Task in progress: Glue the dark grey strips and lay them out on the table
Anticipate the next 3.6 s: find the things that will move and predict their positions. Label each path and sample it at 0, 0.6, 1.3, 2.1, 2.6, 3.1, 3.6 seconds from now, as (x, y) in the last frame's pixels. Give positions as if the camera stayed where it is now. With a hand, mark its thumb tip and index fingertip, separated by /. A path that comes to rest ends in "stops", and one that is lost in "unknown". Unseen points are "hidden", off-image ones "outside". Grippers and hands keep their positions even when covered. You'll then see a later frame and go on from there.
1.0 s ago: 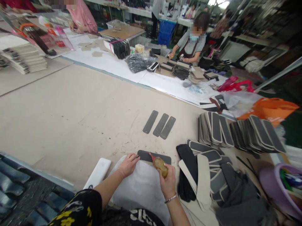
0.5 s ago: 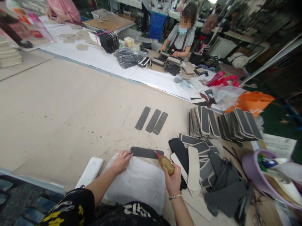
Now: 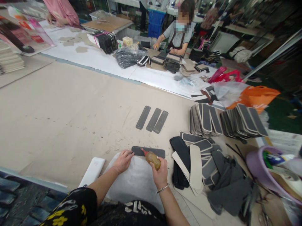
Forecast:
glue bottle with red nozzle: (153, 160) (174, 166) (174, 174) (147, 157) (147, 161) (158, 167) (176, 173)
right hand: (153, 163)/(157, 159) (173, 168)/(180, 165) (173, 176)/(179, 173) (147, 159)/(153, 155) (146, 163)/(151, 158) (158, 169)/(163, 164) (174, 175)/(181, 171)

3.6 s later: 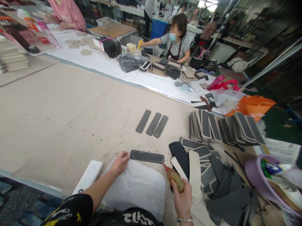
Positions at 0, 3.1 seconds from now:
glue bottle with red nozzle: (175, 179) (180, 186)
dark grey strip: (147, 157) (137, 116)
left hand: (129, 158)/(130, 160) (136, 126)/(133, 130)
right hand: (173, 181)/(181, 178) (184, 190)/(186, 186)

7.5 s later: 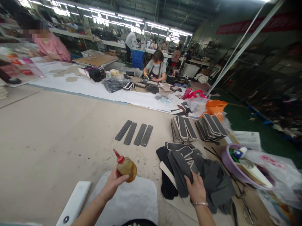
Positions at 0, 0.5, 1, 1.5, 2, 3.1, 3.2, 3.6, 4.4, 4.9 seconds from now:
glue bottle with red nozzle: (126, 169) (119, 168) (129, 175) (154, 179) (149, 183) (138, 180) (141, 180) (153, 179) (166, 181) (154, 184)
dark grey strip: (186, 168) (135, 174) (135, 174) (135, 174) (134, 171) (137, 169) stops
left hand: (129, 175)/(128, 163) (121, 174)/(121, 163) (131, 177)/(131, 168) (131, 184)/(132, 176) (123, 180)/(125, 180) stops
right hand: (186, 176)/(190, 171) (146, 181)/(140, 170) (140, 180)/(137, 171) (157, 184)/(160, 176) (149, 189)/(155, 177) (142, 186)/(141, 177) (144, 186)/(144, 176) (155, 184)/(157, 175) (166, 185)/(171, 178) (154, 189)/(159, 180)

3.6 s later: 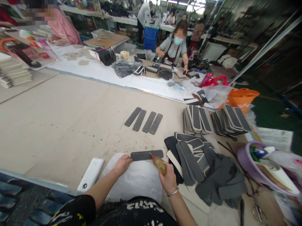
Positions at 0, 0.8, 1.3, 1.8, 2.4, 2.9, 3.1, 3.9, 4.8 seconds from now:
glue bottle with red nozzle: (159, 165) (173, 169) (160, 170) (144, 165) (148, 169) (167, 169) (170, 169) (163, 165) (146, 167)
right hand: (161, 170)/(163, 162) (172, 172)/(178, 167) (160, 174)/(165, 167) (146, 170)/(148, 162) (151, 175)/(152, 166) (168, 173)/(171, 166) (170, 173)/(175, 166) (165, 172)/(167, 164) (149, 173)/(149, 164)

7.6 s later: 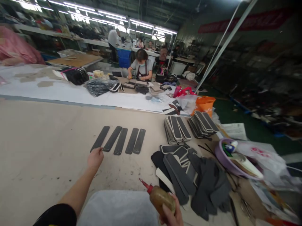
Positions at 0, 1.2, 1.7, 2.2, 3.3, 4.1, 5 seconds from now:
glue bottle with red nozzle: (162, 201) hidden hidden hidden (126, 201) (158, 191) (127, 207)
dark grey strip: (178, 172) (179, 171) (187, 178) (139, 190) (126, 189) stops
left hand: (102, 150)/(104, 149) (194, 201)/(191, 190) (187, 188)/(187, 191) (120, 190)/(118, 195) (109, 204)/(110, 207) (109, 203)/(112, 201) (108, 203)/(110, 204)

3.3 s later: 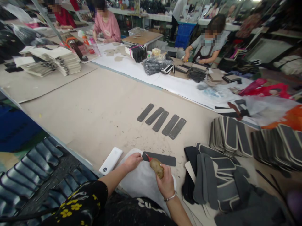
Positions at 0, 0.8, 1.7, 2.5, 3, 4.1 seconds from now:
glue bottle with red nozzle: (156, 166) (185, 178) (156, 171) (182, 183) (164, 175) (188, 181)
right hand: (159, 173)/(161, 165) (183, 182)/(192, 178) (157, 176)/(160, 168) (181, 187)/(188, 181) (166, 181)/(170, 173) (187, 184)/(194, 180)

